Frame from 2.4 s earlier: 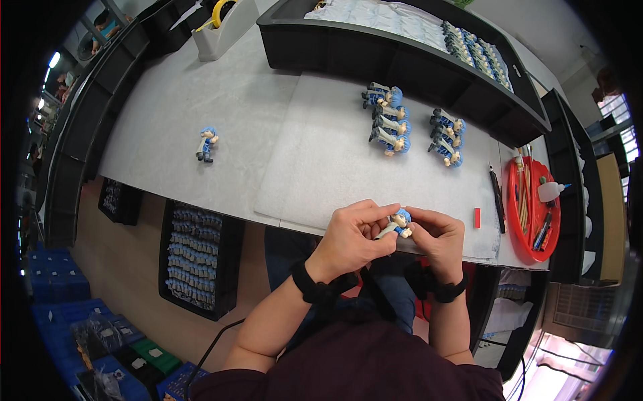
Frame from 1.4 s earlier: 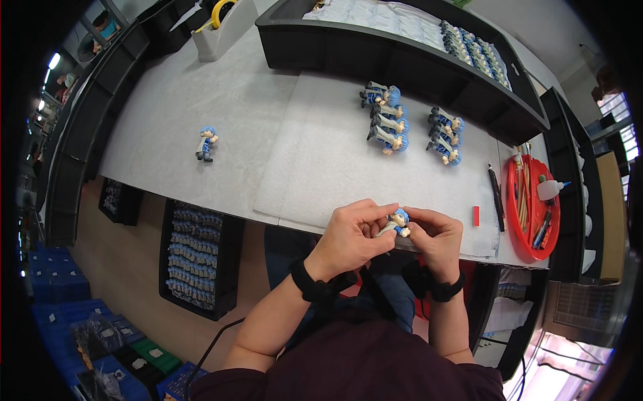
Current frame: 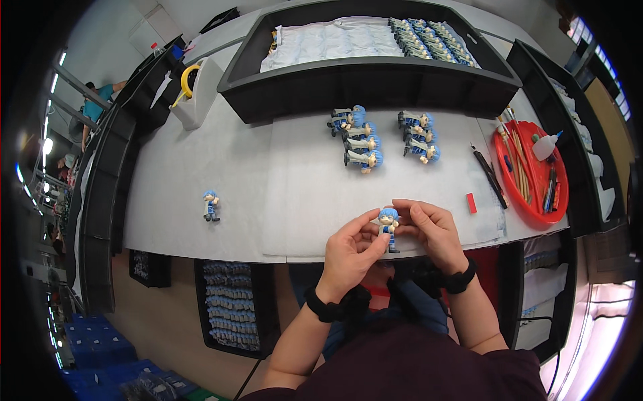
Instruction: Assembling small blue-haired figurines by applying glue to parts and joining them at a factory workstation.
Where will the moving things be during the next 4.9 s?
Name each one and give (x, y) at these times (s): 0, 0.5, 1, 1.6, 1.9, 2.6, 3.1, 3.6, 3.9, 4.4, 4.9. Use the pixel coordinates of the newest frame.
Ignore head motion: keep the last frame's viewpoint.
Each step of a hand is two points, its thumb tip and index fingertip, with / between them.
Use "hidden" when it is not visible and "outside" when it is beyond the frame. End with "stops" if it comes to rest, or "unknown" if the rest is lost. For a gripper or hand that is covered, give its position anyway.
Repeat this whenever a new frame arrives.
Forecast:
blue-haired figurine: (388, 227) (390, 224) (388, 224) (390, 226) (388, 227) (399, 224) (403, 220) (398, 219) (388, 207) stops
blue-haired figurine: (364, 159) (364, 159) (364, 159) (364, 159) (364, 159) (374, 160) (371, 192) (375, 208) (376, 219) (387, 230) (386, 231)
left hand: (386, 240)/(380, 211) (390, 239)/(375, 210) (390, 240)/(377, 213) (394, 242)/(380, 213) (394, 244)/(381, 214) (359, 175)/(373, 153) (375, 204)/(364, 174) (380, 217)/(372, 192) (380, 229)/(374, 200) (389, 248)/(387, 211) (388, 248)/(386, 215)
right hand: (415, 205)/(394, 204) (411, 207)/(392, 205) (412, 207)/(393, 203) (404, 219)/(392, 205) (402, 222)/(393, 207) (405, 215)/(397, 196) (409, 210)/(400, 193) (407, 213)/(401, 193) (410, 216)/(412, 194) (403, 226)/(403, 206) (406, 223)/(402, 203)

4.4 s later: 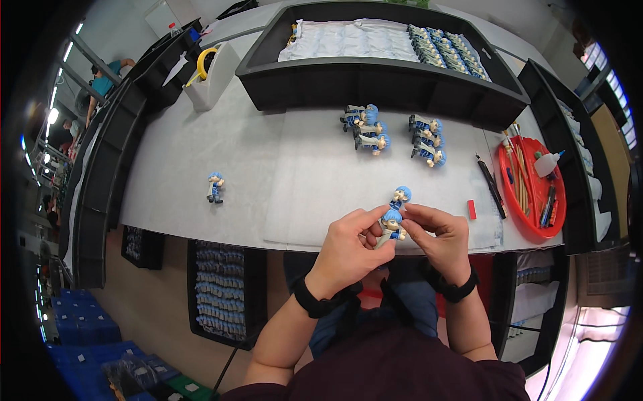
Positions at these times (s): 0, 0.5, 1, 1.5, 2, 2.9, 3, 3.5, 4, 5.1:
blue-haired figurine: (399, 200) (399, 200) (399, 200) (417, 208) (416, 209) (432, 212) (434, 213) (413, 209) (413, 214) (423, 220)
blue-haired figurine: (390, 227) (389, 228) (328, 191) (322, 197) stops
white glue bottle with blue nozzle: (547, 164) (547, 164) (547, 164) (547, 164) (547, 164) (547, 164) (547, 164) (546, 164) (510, 208) (456, 251)
left hand: (391, 244)/(392, 208) (390, 244)/(390, 212) (335, 197)/(325, 171) (410, 228)/(402, 195) (413, 233)/(398, 197) (404, 234)/(400, 194) (406, 235)/(400, 198) (403, 229)/(398, 195) (407, 242)/(401, 204) (408, 233)/(405, 205)
right hand: (406, 224)/(407, 205) (409, 222)/(407, 202) (425, 216)/(423, 202) (423, 219)/(421, 201) (423, 218)/(422, 199) (546, 192)/(553, 177) (553, 179)/(562, 169) (544, 166)/(549, 161) (508, 215)/(514, 199) (454, 267)/(451, 250)

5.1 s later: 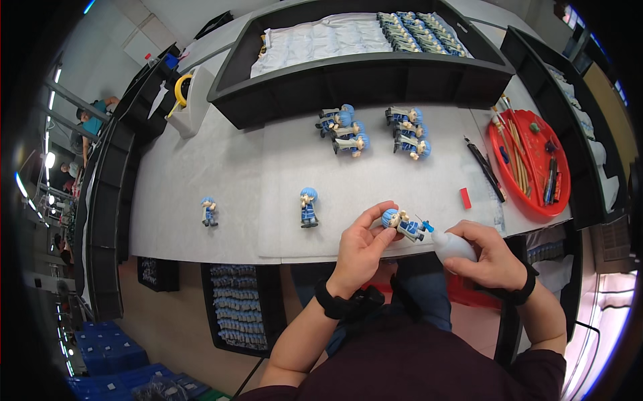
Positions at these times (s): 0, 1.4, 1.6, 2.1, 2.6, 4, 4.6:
blue-haired figurine: (403, 225) (398, 209) (398, 209) (399, 209) (397, 208) (397, 208) (380, 206)
white glue bottle with blue nozzle: (452, 247) (451, 233) (451, 233) (452, 231) (445, 237) (462, 220) (475, 223)
left hand: (400, 233)/(395, 204) (401, 232)/(382, 201) (401, 233)/(382, 201) (404, 232)/(384, 202) (401, 232)/(383, 204) (401, 228)/(389, 204) (350, 225)/(367, 203)
right hand: (450, 264)/(447, 245) (449, 239)/(448, 219) (449, 239)/(448, 219) (450, 237)/(451, 218) (444, 236)/(443, 223) (462, 226)/(461, 207) (487, 225)/(471, 205)

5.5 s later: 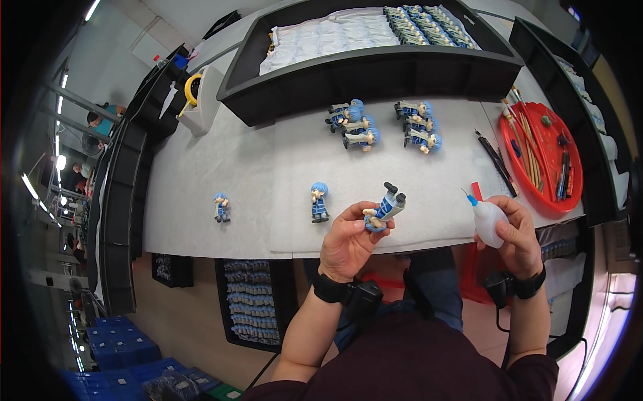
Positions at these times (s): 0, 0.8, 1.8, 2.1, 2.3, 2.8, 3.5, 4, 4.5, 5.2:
blue-haired figurine: (384, 210) (398, 209) (392, 212) (385, 209) (386, 209) (379, 212) (381, 216) stops
white glue bottle with blue nozzle: (489, 222) (506, 215) (514, 203) (516, 201) (522, 201) (562, 175) (553, 169) stops
left hand: (357, 223)/(374, 203) (370, 226)/(386, 204) (370, 229)/(384, 208) (363, 224)/(375, 204) (362, 225)/(375, 205) (356, 228)/(366, 206) (359, 230)/(371, 210) stops
right hand: (501, 224)/(486, 204) (519, 215)/(503, 195) (520, 204)/(506, 187) (520, 202)/(509, 187) (526, 202)/(515, 187) (562, 174)/(558, 163) (546, 171)/(549, 162) (545, 171)/(548, 162) unknown

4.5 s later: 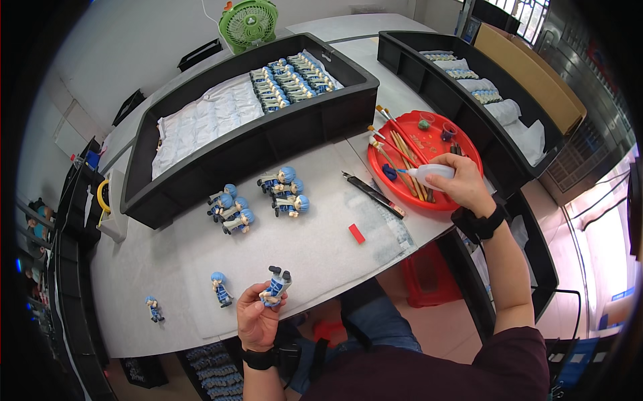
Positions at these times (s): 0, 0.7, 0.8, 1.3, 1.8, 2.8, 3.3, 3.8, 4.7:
blue-haired figurine: (275, 287) (276, 288) (275, 288) (276, 288) (276, 288) (280, 288) (287, 276) stops
white glue bottle with blue nozzle: (432, 176) (434, 176) (433, 178) (434, 177) (437, 173) (442, 133) (425, 144) stops
left hand: (259, 305)/(262, 284) (259, 306)/(263, 285) (259, 306)/(262, 285) (260, 307)/(263, 286) (259, 307)/(262, 286) (260, 305)/(266, 285) (267, 292)/(271, 271) (264, 282)/(270, 265) (269, 277)/(275, 260)

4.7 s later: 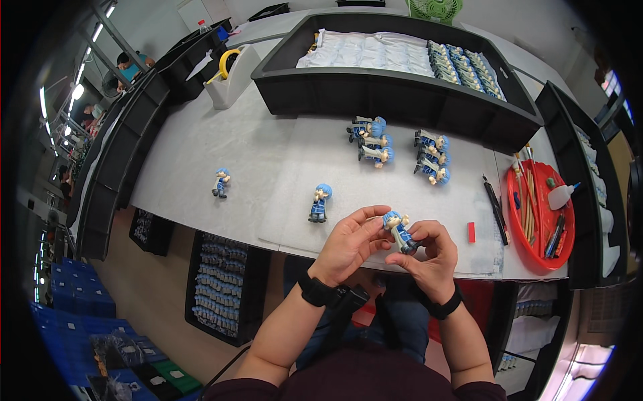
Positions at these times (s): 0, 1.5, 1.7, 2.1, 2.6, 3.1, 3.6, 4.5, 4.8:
blue-haired figurine: (399, 232) (390, 244) (390, 244) (389, 244) (388, 243) (389, 243) (389, 244) (392, 239) (389, 236)
left hand: (378, 220)/(389, 209) (388, 229)/(399, 217) (389, 229)/(400, 217) (388, 229)/(400, 218) (385, 224)/(399, 216) (387, 225)/(400, 216) (386, 225)/(400, 217) (385, 221)/(399, 212) (381, 220)/(395, 210)
right hand: (390, 260)/(414, 237) (407, 235)/(412, 218) (407, 235)/(413, 220) (407, 235)/(411, 225) (406, 235)/(411, 224) (405, 236)/(409, 225) (406, 235)/(409, 224) (441, 212)/(420, 211) (437, 207)/(419, 204)

